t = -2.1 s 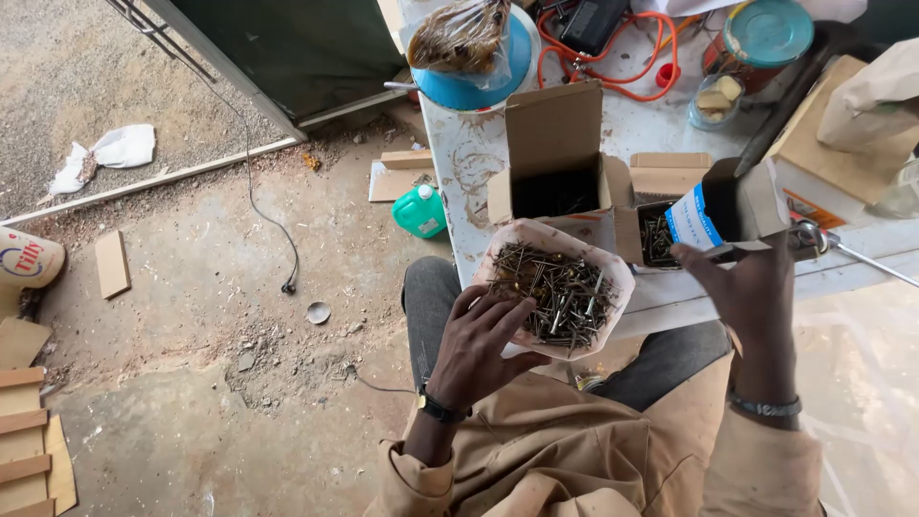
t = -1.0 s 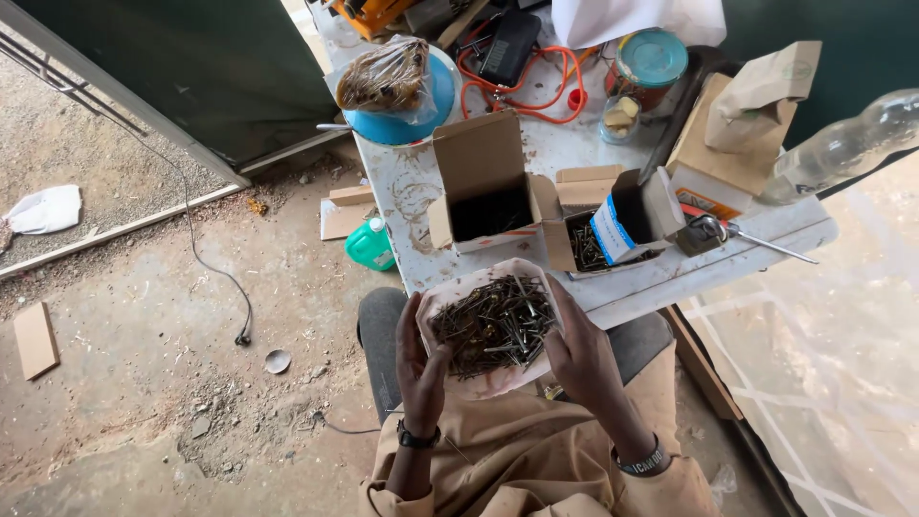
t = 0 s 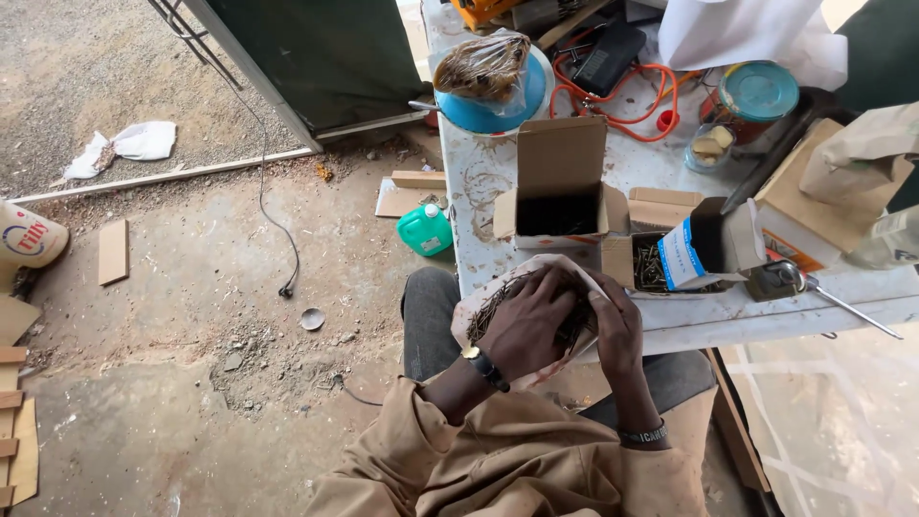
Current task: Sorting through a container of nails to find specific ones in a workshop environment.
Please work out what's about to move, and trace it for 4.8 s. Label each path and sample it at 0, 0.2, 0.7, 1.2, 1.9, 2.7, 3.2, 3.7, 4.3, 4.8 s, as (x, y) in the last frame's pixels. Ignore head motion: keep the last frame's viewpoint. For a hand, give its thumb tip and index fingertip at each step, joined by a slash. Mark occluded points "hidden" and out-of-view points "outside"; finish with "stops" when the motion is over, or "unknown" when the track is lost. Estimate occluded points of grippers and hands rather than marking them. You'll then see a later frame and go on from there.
left hand: (567, 340)/(573, 300) (562, 338)/(574, 302) (513, 350)/(537, 342) (525, 319)/(543, 298) (527, 359)/(572, 286) (529, 299)/(576, 289) (530, 327)/(521, 284) (546, 332)/(545, 287) (574, 322)/(567, 281) (538, 299)/(568, 276)

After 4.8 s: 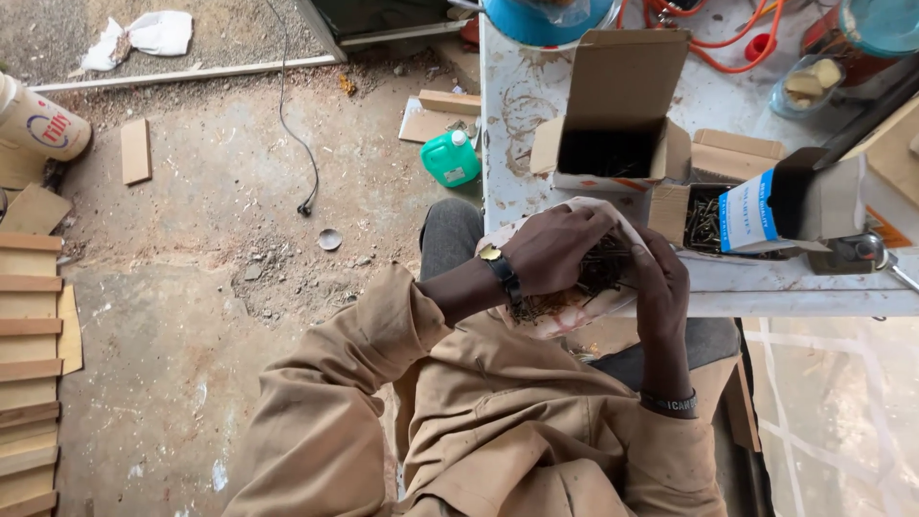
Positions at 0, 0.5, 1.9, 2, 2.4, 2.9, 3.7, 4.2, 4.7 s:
white plastic tub of nails: (569, 269) (565, 267) (548, 265) (547, 264) (552, 260) (542, 259) (562, 269) stops
open brown cardboard box: (612, 129) (612, 129) (612, 129) (612, 129) (612, 129) (612, 129) (608, 130) (631, 88) (627, 77)
small open box of screws: (704, 215) (704, 215) (704, 215) (704, 215) (704, 215) (704, 215) (705, 212) (726, 154) (740, 112)
blue and white carton: (778, 207) (778, 207) (778, 207) (778, 207) (778, 207) (778, 207) (778, 207) (798, 131) (811, 78)
left hand: (569, 247)/(607, 224) (578, 242)/(624, 230) (477, 278)/(466, 235) (475, 277)/(466, 233) (472, 277)/(467, 229) (462, 278)/(461, 229) (552, 214)/(538, 100) (597, 158)/(593, 51) (583, 139)/(572, 64)
right hand: (638, 244)/(623, 219) (643, 242)/(633, 223) (572, 282)/(554, 273) (585, 277)/(566, 271) (533, 316)/(497, 271) (544, 267)/(537, 256) (666, 256)/(700, 236) (702, 179)/(717, 179) (717, 151)/(736, 126)

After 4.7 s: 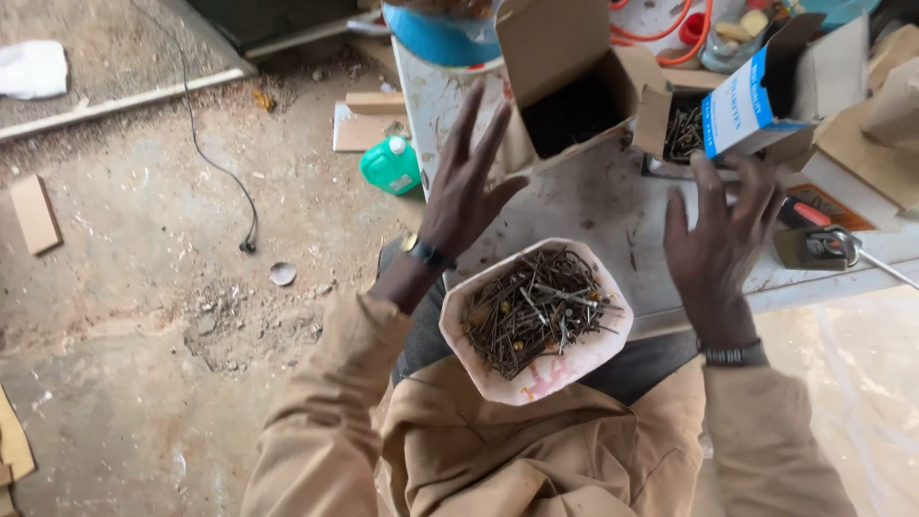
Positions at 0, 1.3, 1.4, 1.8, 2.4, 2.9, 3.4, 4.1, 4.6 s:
handful of long nails: hidden hidden hidden hidden hidden hidden (534, 310) (548, 239) (587, 178)
left hand: (531, 177)/(505, 107) (470, 363)/(424, 306) (468, 365)/(425, 307) (463, 365)/(420, 309) (468, 359)/(427, 306) (463, 360)/(424, 308) (463, 353)/(421, 303) (463, 339)/(454, 291) (444, 346)/(450, 301)
right hand: (679, 180)/(697, 154) (538, 329)/(509, 293) (532, 326)/(498, 296) (541, 332)/(521, 271) (541, 331)/(525, 279) (538, 327)/(529, 275) (543, 321)/(514, 265) (554, 268)/(528, 234) (587, 205)/(570, 144)

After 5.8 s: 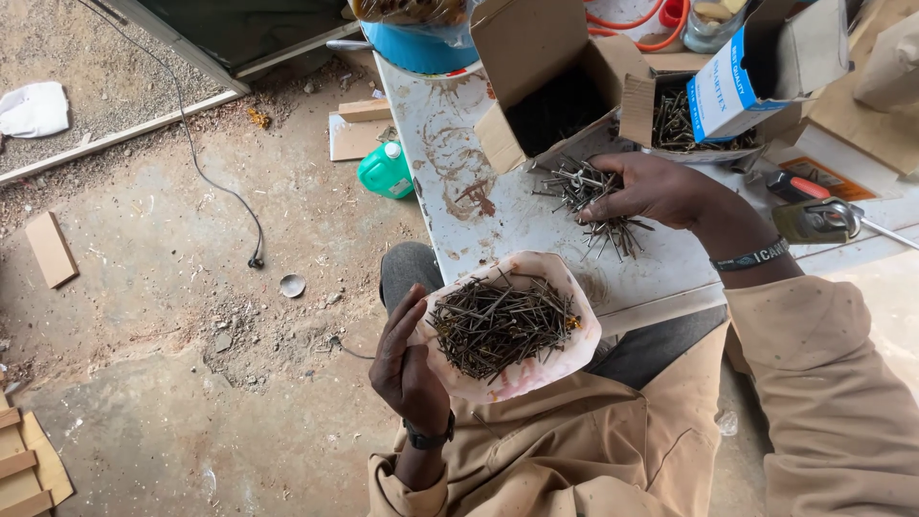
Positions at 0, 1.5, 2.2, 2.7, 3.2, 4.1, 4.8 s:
white plastic tub of nails: (510, 326) (515, 329) (529, 327) (516, 328) (499, 329) (500, 322) (494, 322)
left hand: (425, 346)/(424, 307) (453, 341)/(428, 285) (454, 324)/(448, 271) (426, 329)/(439, 280) (407, 327)/(431, 288) stops
right hand: (586, 215)/(594, 161) (587, 226)/(591, 174) (629, 257)/(645, 217) (484, 325)/(459, 311) (530, 334)/(516, 326) (499, 331)/(487, 318) (497, 358)/(509, 286)

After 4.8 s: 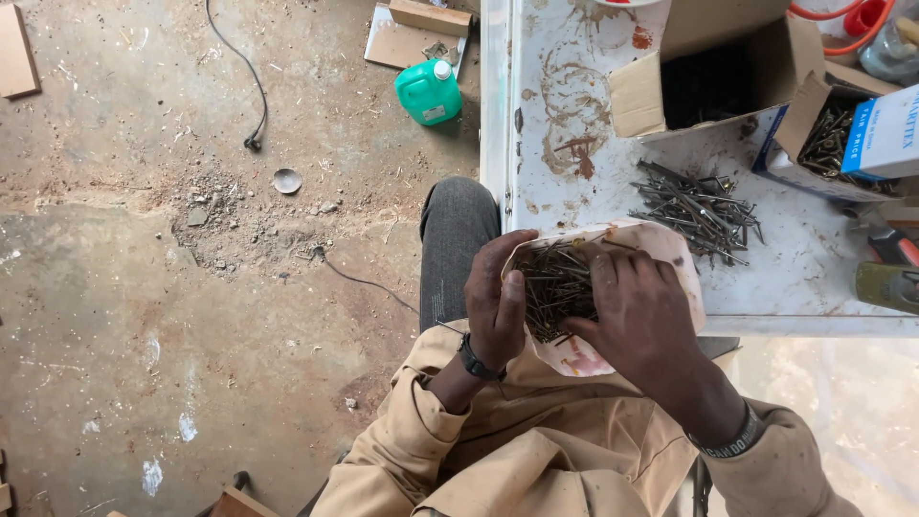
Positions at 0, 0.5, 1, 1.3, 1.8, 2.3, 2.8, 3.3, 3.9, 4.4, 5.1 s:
few long silver nails: hidden hidden hidden (622, 268) (697, 251) hidden hidden hidden hidden hidden hidden
right hand: (554, 327)/(596, 259) (595, 313)/(591, 279) (593, 287)/(594, 270) (616, 275)/(608, 249) (697, 248)/(686, 251) (755, 210)/(760, 200) (637, 344)/(608, 280) (600, 304)/(605, 286) (606, 278)/(595, 255) (604, 271)/(594, 258) (603, 277)/(592, 266)

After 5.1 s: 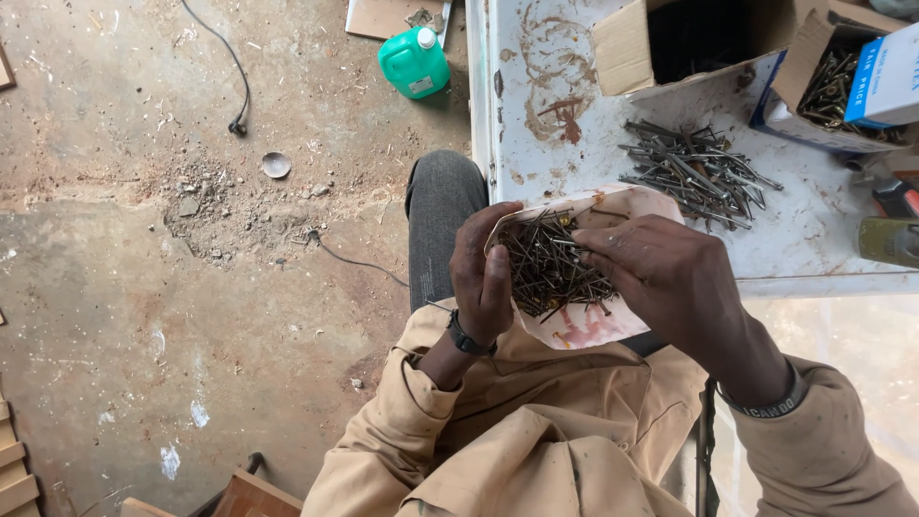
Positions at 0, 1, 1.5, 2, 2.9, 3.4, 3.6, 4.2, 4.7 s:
white plastic tub of nails: (582, 267) (604, 261) (604, 264) (602, 266) (600, 268) (603, 267) stops
handful of long nails: (696, 172) (696, 172) (696, 172) (678, 155) (675, 148) (677, 133) (686, 133) (702, 122) (686, 187)
right hand: (586, 249)/(575, 238) (714, 204)/(736, 124) (689, 232)/(730, 115) (689, 196)/(696, 128) (695, 171)/(713, 130) (714, 142)/(724, 119) (719, 145)/(732, 116) (728, 134)/(743, 106) (672, 208)/(695, 178)

